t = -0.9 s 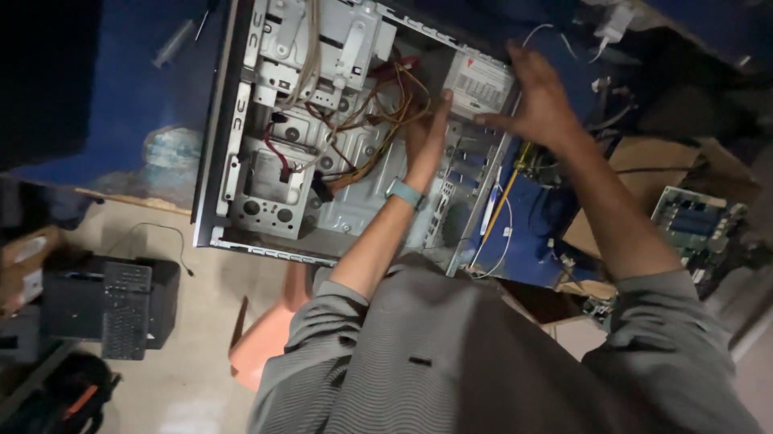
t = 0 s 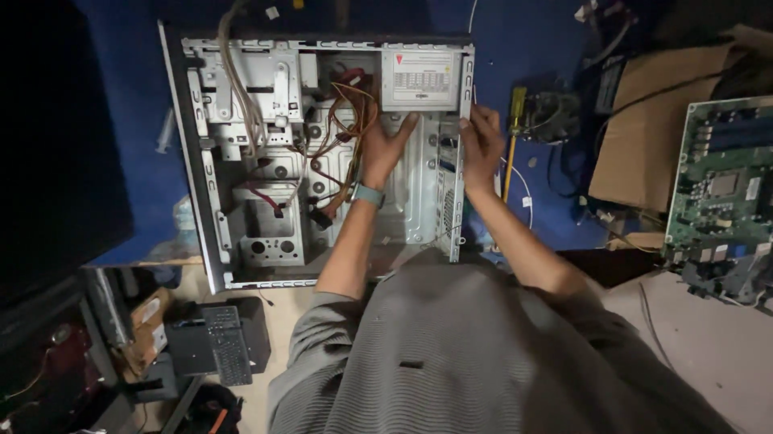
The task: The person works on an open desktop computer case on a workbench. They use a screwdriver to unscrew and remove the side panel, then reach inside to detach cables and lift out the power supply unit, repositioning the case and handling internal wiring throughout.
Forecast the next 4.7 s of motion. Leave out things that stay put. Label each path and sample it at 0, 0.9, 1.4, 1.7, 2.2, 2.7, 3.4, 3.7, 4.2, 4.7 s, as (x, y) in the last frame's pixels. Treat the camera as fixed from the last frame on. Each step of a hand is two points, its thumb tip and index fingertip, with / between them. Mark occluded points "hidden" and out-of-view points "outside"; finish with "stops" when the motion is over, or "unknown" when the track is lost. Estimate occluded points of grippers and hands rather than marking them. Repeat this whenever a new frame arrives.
grey power supply unit with cables: (422, 80) (415, 82) (413, 85) (406, 82) (395, 86) (389, 85) (396, 90) (405, 89) (369, 100) (310, 125)
left hand: (420, 109)/(387, 78) (404, 99)/(373, 73) (402, 106)/(369, 79) (390, 98)/(378, 96) (376, 91)/(359, 81) (362, 83)/(347, 76) (367, 91)/(346, 80) (385, 97)/(358, 73) (342, 106)/(326, 92) (292, 130)/(283, 107)
right hand: (459, 108)/(461, 90) (477, 57)/(431, 66) (476, 59)/(439, 86) (454, 71)/(430, 79) (484, 76)/(437, 69) (467, 83)/(422, 83) (464, 88)/(431, 99) (459, 88)/(451, 95) (408, 144)/(421, 114) (379, 180)/(389, 149)

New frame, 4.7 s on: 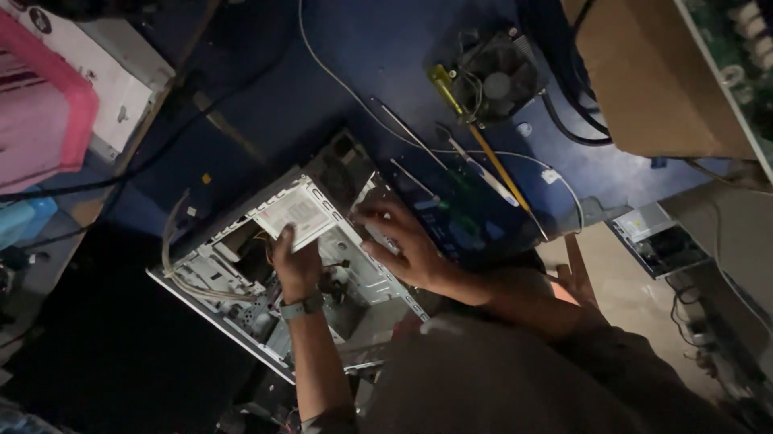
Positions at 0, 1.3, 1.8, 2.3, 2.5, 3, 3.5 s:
grey power supply unit with cables: (297, 217) (301, 219) (303, 216) (314, 203) (326, 174) (321, 139) (324, 132)
left hand: (290, 229)/(284, 202) (286, 220)/(276, 204) (288, 223)/(287, 202) (312, 216)/(299, 192) (321, 179)/(294, 174) (305, 159)/(289, 137) (373, 165)/(333, 118)
right hand: (360, 247)/(354, 210) (338, 240)/(336, 197) (343, 241)/(348, 203) (369, 246)/(375, 197) (379, 233)/(383, 184) (367, 179)/(368, 112) (345, 148)/(348, 113)

